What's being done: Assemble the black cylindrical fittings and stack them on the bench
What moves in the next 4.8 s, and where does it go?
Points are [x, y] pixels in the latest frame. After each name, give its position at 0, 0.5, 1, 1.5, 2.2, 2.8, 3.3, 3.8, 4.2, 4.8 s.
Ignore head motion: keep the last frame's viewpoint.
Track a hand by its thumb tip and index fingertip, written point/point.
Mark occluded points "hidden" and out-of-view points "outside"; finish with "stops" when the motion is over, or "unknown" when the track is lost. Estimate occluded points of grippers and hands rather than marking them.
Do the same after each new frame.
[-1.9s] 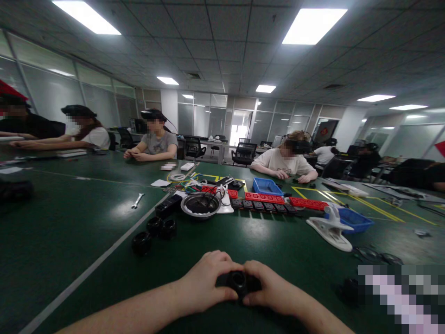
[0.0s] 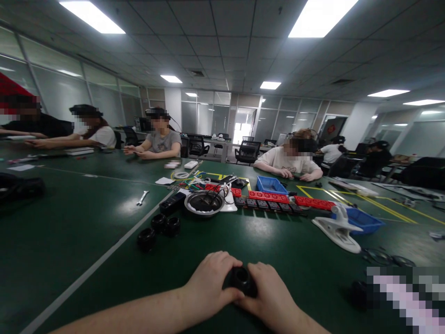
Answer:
black cylindrical fitting: [241, 280] [242, 283] [241, 282] [242, 282] [243, 284] [245, 287] [242, 284] [243, 290] [241, 287] [241, 283]
left hand: [239, 298]/[241, 269] [241, 303]/[247, 272] [240, 302]/[241, 272] [240, 303]/[242, 273] [242, 310]/[247, 276] [240, 310]/[254, 275] [239, 309]/[246, 275] [245, 318]/[252, 282] [245, 312]/[245, 277] [244, 306]/[247, 273]
right hand: [235, 298]/[246, 285] [249, 311]/[241, 282] [233, 308]/[240, 279] [238, 307]/[246, 285] [248, 316]/[243, 284] [251, 316]/[239, 287] [234, 313]/[241, 282] [247, 317]/[239, 292] [233, 318]/[241, 284] [235, 304]/[241, 285]

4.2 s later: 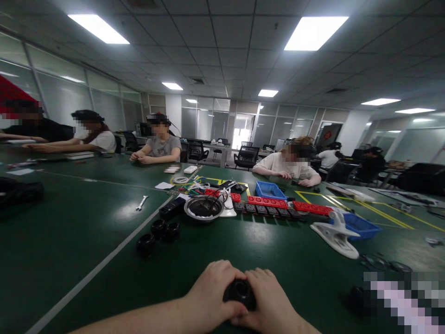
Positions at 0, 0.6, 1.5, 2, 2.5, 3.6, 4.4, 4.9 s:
black cylindrical fitting: [241, 293] [241, 289] [249, 308] [248, 311] [246, 311] [247, 321] [249, 321] [251, 319]
left hand: [245, 319]/[245, 283] [243, 313]/[246, 279] outside/[256, 298] outside/[255, 296] outside/[253, 300] outside/[256, 313] outside/[256, 314] outside/[257, 303]
right hand: [233, 326]/[240, 290] [235, 311]/[240, 291] [248, 327]/[249, 308] outside/[244, 308] outside/[244, 306] outside/[251, 327] outside/[251, 323] outside/[246, 314]

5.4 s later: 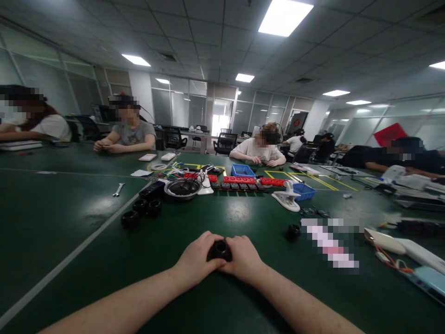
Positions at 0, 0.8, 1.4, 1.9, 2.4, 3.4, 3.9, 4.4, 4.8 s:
left hand: [222, 261]/[224, 243] [222, 268]/[226, 248] [222, 275]/[226, 252] [218, 262]/[226, 245] [216, 266]/[224, 247] [215, 266]/[227, 247] [217, 264]/[228, 246] [217, 260]/[221, 241] [216, 266]/[224, 246]
right hand: [216, 265]/[225, 253] [217, 272]/[225, 254] [224, 277]/[223, 260] [216, 274]/[219, 248] [217, 272]/[223, 254] [222, 276]/[223, 255] [222, 277]/[218, 252] [218, 261]/[223, 251] [226, 271]/[222, 256]

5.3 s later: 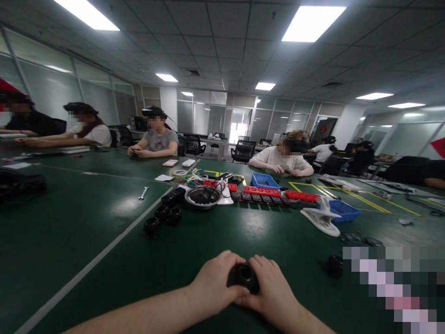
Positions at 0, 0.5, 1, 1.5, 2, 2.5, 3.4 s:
right hand: [236, 301]/[246, 276] [244, 298]/[250, 283] [249, 303]/[242, 280] [238, 298]/[248, 283] [249, 308]/[244, 284] [240, 308]/[243, 275] [250, 308]/[247, 281]

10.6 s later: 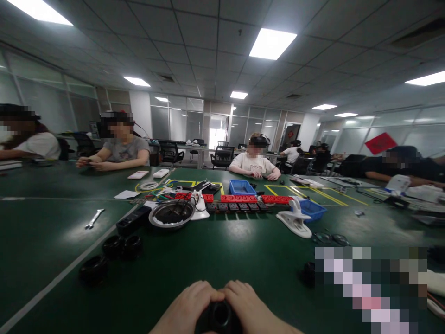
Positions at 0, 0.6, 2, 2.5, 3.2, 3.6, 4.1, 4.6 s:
left hand: outside/[226, 306] outside/[222, 304] outside/[222, 304] outside/[230, 303] outside/[226, 300] outside/[230, 306] [218, 333]/[223, 304] [213, 329]/[224, 303]
right hand: outside/[220, 306] outside/[222, 308] outside/[226, 313] outside/[221, 312] outside/[217, 303] outside/[227, 315] outside/[220, 304] outside/[227, 314]

